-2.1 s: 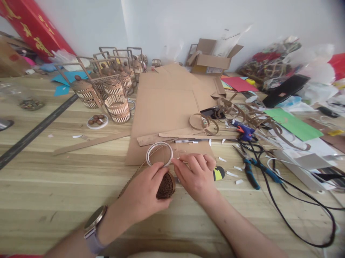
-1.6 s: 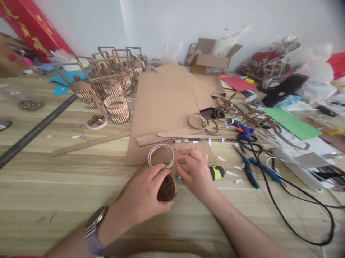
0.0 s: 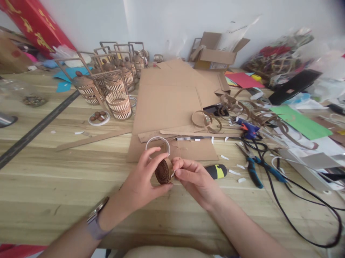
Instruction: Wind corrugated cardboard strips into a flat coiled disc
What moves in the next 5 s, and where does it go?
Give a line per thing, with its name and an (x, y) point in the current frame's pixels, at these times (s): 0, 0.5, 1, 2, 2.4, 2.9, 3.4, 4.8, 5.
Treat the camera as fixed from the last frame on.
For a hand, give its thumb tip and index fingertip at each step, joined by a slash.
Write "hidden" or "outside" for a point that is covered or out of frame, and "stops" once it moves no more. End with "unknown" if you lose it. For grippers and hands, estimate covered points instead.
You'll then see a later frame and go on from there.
small white tape piece: (174, 173) (171, 172) (172, 174) (171, 171) (168, 166) (170, 168) stops
left hand: (166, 180)/(168, 156) (167, 182)/(170, 158) (169, 185)/(174, 162) (166, 183)/(173, 164) (163, 176)/(164, 154) (164, 171)/(166, 155) (161, 172)/(167, 158) stops
right hand: (175, 170)/(176, 172) (172, 173)/(174, 170) (169, 180)/(170, 148) (169, 177)/(166, 158) (177, 167)/(173, 168) (176, 167)/(173, 171) (173, 167)/(175, 174) (171, 168)/(174, 173) (171, 168)/(172, 171)

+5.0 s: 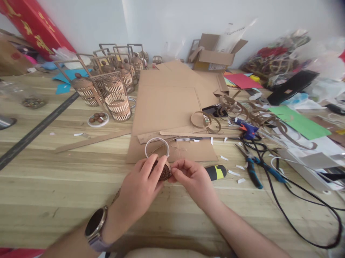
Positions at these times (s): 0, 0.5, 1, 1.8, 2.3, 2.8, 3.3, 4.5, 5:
coiled cardboard disc: (163, 171) (160, 169) (163, 171) (162, 170) (161, 178) (168, 182) (168, 181) (158, 181) (159, 190)
long corrugated cardboard strip: (184, 133) (184, 133) (184, 133) (184, 133) (196, 136) (209, 153) (210, 163) (208, 167) (201, 170)
left hand: (159, 173)/(165, 158) (155, 172)/(167, 161) (159, 173)/(167, 158) (169, 182)/(166, 154) (161, 167)/(174, 167) (172, 182)/(183, 179) (169, 176)/(181, 180) (168, 184)/(178, 175) (165, 201)/(175, 169)
right hand: (170, 169)/(171, 172) (170, 170)/(170, 173) (176, 170)/(176, 176) (219, 134)/(215, 135) (170, 133)/(169, 134) (190, 150)/(181, 146) (183, 175)/(174, 167) (173, 183)/(164, 175) (177, 190)/(166, 180)

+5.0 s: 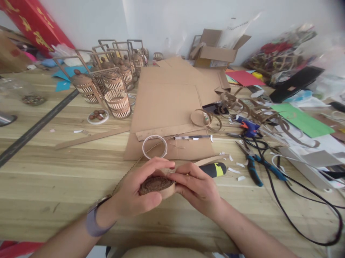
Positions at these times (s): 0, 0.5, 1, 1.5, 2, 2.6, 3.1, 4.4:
coiled cardboard disc: (157, 186) (163, 176) (162, 187) (167, 177) (166, 186) (167, 186) (174, 180) (168, 178)
long corrugated cardboard strip: (199, 164) (194, 157) (190, 155) (193, 152) (189, 154) (197, 153) (200, 149) (197, 151)
left hand: (164, 196)/(175, 166) (171, 195)/(166, 152) (164, 224)/(170, 158) (167, 200)/(166, 151) (158, 216)/(170, 158) (150, 207)/(172, 158) (158, 184)/(170, 154) (169, 199)/(168, 162)
right hand: (176, 186)/(165, 176) (181, 180)/(174, 176) (183, 187)/(174, 183) (185, 177)/(181, 174) (186, 179)/(178, 177) (191, 184)/(181, 179) (193, 173)/(185, 171) (188, 178)/(180, 175)

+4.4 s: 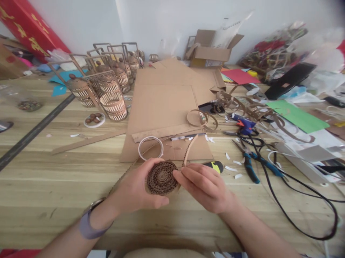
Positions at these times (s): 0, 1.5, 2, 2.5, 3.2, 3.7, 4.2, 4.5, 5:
coiled cardboard disc: (163, 178) hidden hidden (159, 175) (159, 179) (163, 188) (161, 173) (162, 172) (163, 180)
long corrugated cardboard strip: (188, 151) hidden hidden (181, 153) (175, 159) (185, 168) (184, 158) (214, 186) (206, 188)
open woven basket with handle: (114, 107) (114, 107) (114, 107) (114, 107) (113, 108) (160, 101) (169, 107) stops
right hand: (183, 178)/(175, 176) (245, 131)/(248, 133) (228, 126)/(228, 124) (179, 124)/(177, 125) (110, 78)/(109, 80) (174, 70)/(175, 75) (200, 95)/(197, 90) (172, 162)/(168, 158) (167, 173)/(167, 168)

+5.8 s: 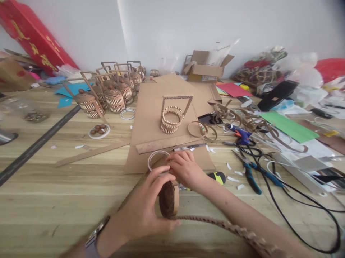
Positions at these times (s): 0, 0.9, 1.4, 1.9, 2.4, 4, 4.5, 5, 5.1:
coiled cardboard disc: (169, 199) (170, 209) (169, 201) (170, 202) (172, 209) (168, 200) stops
white tape roll: (160, 162) (168, 173) (163, 168) (165, 170) (167, 171) (188, 157) stops
long corrugated cardboard strip: (226, 226) (200, 242) (217, 231) (219, 235) (211, 243) (221, 236) (217, 242) (213, 249) (212, 251)
left hand: (177, 224)/(176, 181) (171, 227)/(182, 193) (163, 212)/(176, 184) (165, 213)/(176, 185) (170, 221)/(178, 190) (168, 209)/(177, 180) unknown
right hand: (170, 169)/(168, 170) (182, 172)/(178, 158) (194, 161)/(189, 156) (185, 169)/(180, 170) (186, 172)/(183, 175) (186, 168)/(180, 153) unknown

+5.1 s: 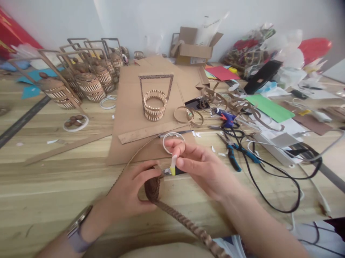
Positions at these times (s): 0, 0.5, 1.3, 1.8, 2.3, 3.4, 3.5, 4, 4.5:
coiled cardboard disc: (154, 187) (152, 182) (153, 184) (153, 184) (155, 189) (153, 180) stops
long corrugated cardboard strip: (191, 226) (193, 218) (194, 220) (188, 221) (183, 226) (192, 213) (195, 210) (195, 210) (193, 212)
small white tape piece: (174, 162) (163, 174) (160, 172) (159, 173) (162, 178) (158, 173) stops
left hand: (154, 198)/(161, 173) (157, 197)/(163, 171) (159, 198)/(162, 173) (159, 197)/(158, 175) (160, 197)/(161, 178) (152, 181)/(158, 164) (151, 180)/(158, 164) stops
right hand: (171, 160)/(173, 162) (160, 173)/(163, 174) (157, 177)/(162, 174) (156, 177)/(160, 171) (161, 187)/(157, 155) (162, 172)/(161, 175) (161, 172)/(160, 176) (161, 172)/(159, 177) (163, 172)/(161, 179)

